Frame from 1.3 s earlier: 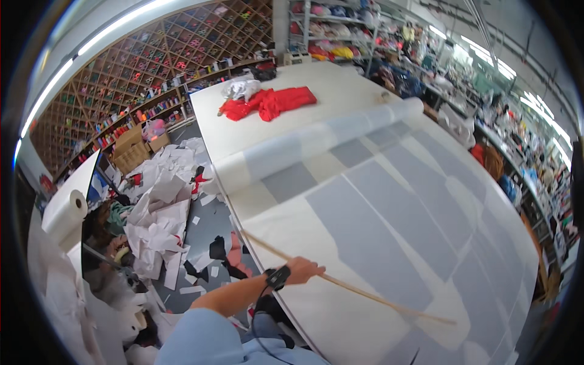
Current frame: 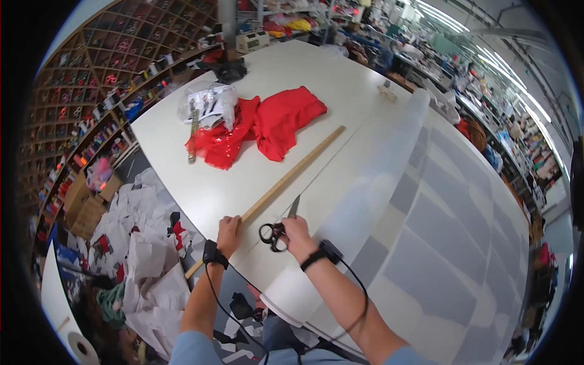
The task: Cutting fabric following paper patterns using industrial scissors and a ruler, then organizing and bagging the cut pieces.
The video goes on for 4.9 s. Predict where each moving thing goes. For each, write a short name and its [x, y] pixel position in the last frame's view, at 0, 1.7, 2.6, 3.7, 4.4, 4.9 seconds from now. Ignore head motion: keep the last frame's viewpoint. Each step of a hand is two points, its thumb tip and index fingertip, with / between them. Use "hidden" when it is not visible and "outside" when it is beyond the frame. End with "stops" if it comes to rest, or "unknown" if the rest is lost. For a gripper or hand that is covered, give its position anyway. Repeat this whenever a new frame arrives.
long wooden ruler: [276, 186] [391, 229] [391, 229] [391, 229] hidden hidden
black-handled tailor's scissors: [282, 227] hidden [335, 242] [335, 242] hidden hidden
roll of translucent white paper: [379, 187] [406, 157] [385, 198] [417, 194] stops
left hand: [244, 231]/[243, 216] [296, 264]/[283, 240] [301, 257]/[291, 237] [344, 306]/[355, 282] [415, 358]/[431, 350] outside

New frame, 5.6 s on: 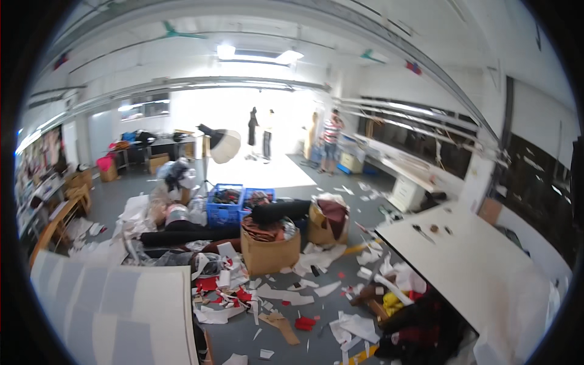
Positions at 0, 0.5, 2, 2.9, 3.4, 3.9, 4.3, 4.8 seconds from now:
left hand: outside [247, 303]/[247, 298] [173, 269]/[168, 268] [151, 291]/[152, 294] [95, 264]/[92, 268] [78, 297]/[75, 303] [55, 262]/[49, 263] unknown
right hand: outside [359, 363]/outside [296, 265]/[298, 266] [164, 244]/[166, 246] [150, 238]/[153, 239] [83, 230]/[85, 232] [105, 228]/[106, 228] [78, 241]/[79, 241]

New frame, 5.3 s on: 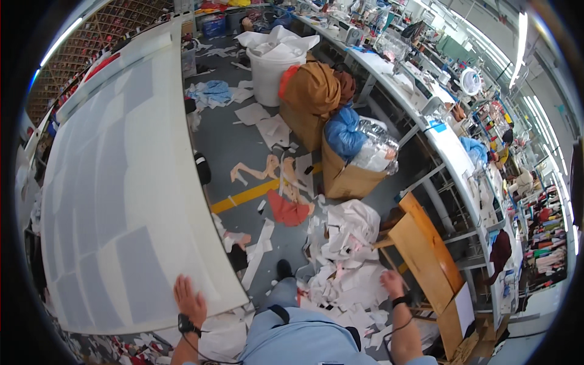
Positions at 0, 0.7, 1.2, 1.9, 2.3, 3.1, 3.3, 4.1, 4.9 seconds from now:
worn gray metal weight: hidden hidden hidden [162, 38] [162, 38] [161, 44] [160, 45] [166, 34] [174, 33]
left hand: [199, 297]/[187, 280] [188, 211]/[171, 205] [197, 187]/[180, 186] [178, 72]/[170, 68] [183, 70]/[176, 69] [172, 62]/[165, 66] [174, 63]/[168, 66] [166, 64]/[162, 68] [175, 61]/[169, 64]
right hand: [382, 275]/[380, 275] [349, 208]/[349, 210] [273, 95]/[274, 98] [283, 105]/[285, 107] [227, 51]/[229, 54] [164, 50]/[164, 47] [164, 50]/[164, 48] [165, 38]/[165, 39] [174, 37]/[173, 40]

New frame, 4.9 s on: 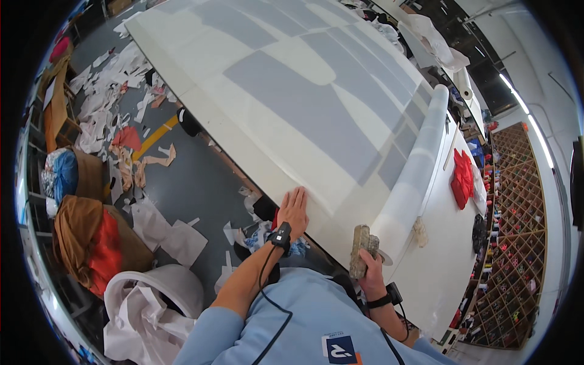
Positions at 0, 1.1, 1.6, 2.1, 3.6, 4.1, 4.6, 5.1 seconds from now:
worn gray metal weight: [363, 251] hidden hidden [358, 218] [85, 117] [66, 100] hidden hidden
left hand: [305, 213]/[306, 192] [322, 190]/[335, 188] [260, 185]/[247, 171] [274, 218]/[277, 207] [86, 132]/[92, 129] [68, 108]/[74, 105] [80, 53]/[85, 53] [87, 40]/[91, 41]
right hand: [362, 252]/[359, 248] [407, 265]/[405, 271] [408, 259]/[406, 265] [348, 223]/[345, 216] [204, 71]/[214, 64] [144, 48]/[147, 46] [139, 26]/[144, 25] [146, 29]/[148, 30]

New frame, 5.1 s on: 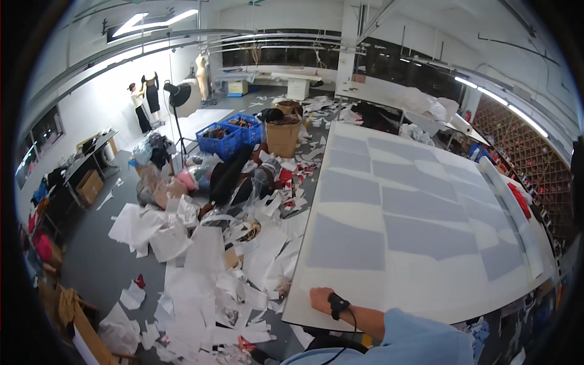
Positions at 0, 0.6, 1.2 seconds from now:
worn gray metal weight: hidden [198, 301] [233, 267]
left hand: outside [190, 289]/[203, 291] [235, 262]/[241, 266]
right hand: [314, 298]/[316, 297] [310, 303]/[319, 302] [251, 279]/[260, 271]

